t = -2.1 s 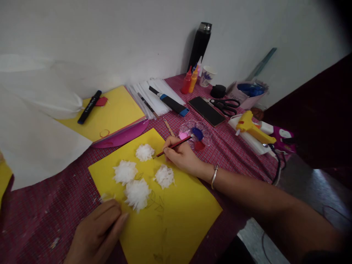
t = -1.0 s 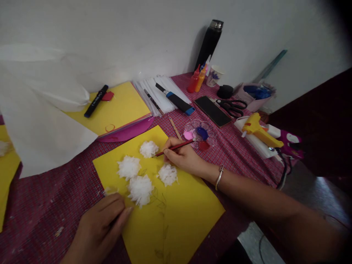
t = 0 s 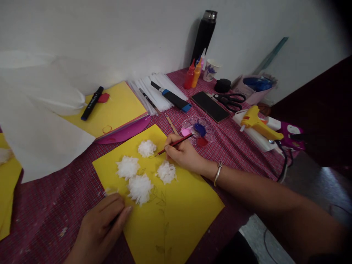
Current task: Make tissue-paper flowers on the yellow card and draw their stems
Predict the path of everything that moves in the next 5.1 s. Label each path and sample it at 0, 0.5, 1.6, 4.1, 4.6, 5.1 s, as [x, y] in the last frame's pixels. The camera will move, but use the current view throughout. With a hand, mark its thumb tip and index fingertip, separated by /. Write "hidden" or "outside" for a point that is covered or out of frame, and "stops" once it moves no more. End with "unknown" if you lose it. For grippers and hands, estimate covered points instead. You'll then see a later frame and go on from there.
red pencil: [175, 144] [173, 146] [182, 143] [182, 150] [180, 151] [183, 147]
left hand: [129, 208]/[123, 223] [128, 207]/[123, 224] [128, 212]/[128, 216] unknown
right hand: [165, 148]/[168, 150] [162, 150]/[164, 152] [169, 148]/[169, 149] [169, 158]/[170, 160] [168, 158]/[169, 161] [170, 154]/[171, 156]

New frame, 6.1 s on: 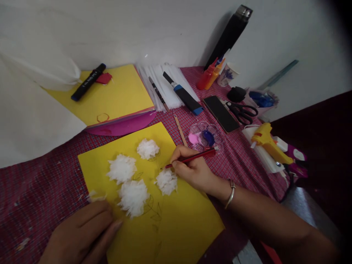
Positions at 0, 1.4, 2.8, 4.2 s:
red pencil: [189, 159] [189, 163] [182, 163] [187, 163]
right hand: [175, 164]/[176, 167] [173, 167]/[174, 171] [166, 166]/[167, 170] [171, 167]/[171, 171]

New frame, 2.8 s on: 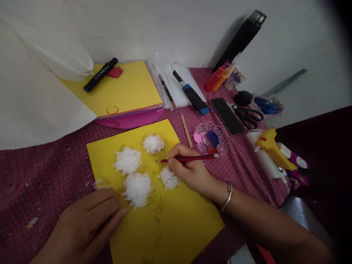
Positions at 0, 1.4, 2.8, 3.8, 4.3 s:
red pencil: [188, 159] [192, 160] [219, 184] [196, 189] [198, 181]
left hand: [122, 213]/[120, 217] [120, 215]/[118, 216] outside/[225, 252] outside/[232, 249] outside/[232, 251]
right hand: [171, 161]/[172, 165] [176, 163]/[176, 167] [214, 187]/[206, 184] [185, 196]/[186, 194] [187, 184]/[188, 186]

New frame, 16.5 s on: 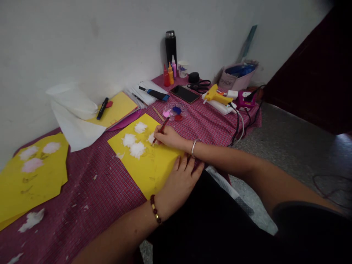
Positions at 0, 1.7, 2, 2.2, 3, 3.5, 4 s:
red pencil: [161, 131] [183, 144] [182, 143] [177, 127] [151, 115] [149, 117] [153, 122]
yellow card with four white tissue flowers: [146, 155] [146, 155] [148, 151] [131, 145] [134, 145] [133, 154] [139, 153]
left hand: [194, 175]/[203, 162] [115, 157]/[109, 155] [134, 156]/[134, 153] [114, 152]/[116, 147] [113, 156]/[114, 149] [105, 154]/[108, 148] [107, 156]/[101, 147]
right hand: [154, 135]/[155, 138] [178, 154]/[180, 156] [177, 152]/[181, 156] [174, 135]/[175, 139] [146, 124]/[144, 123] [145, 129]/[145, 127] [146, 131]/[145, 128]

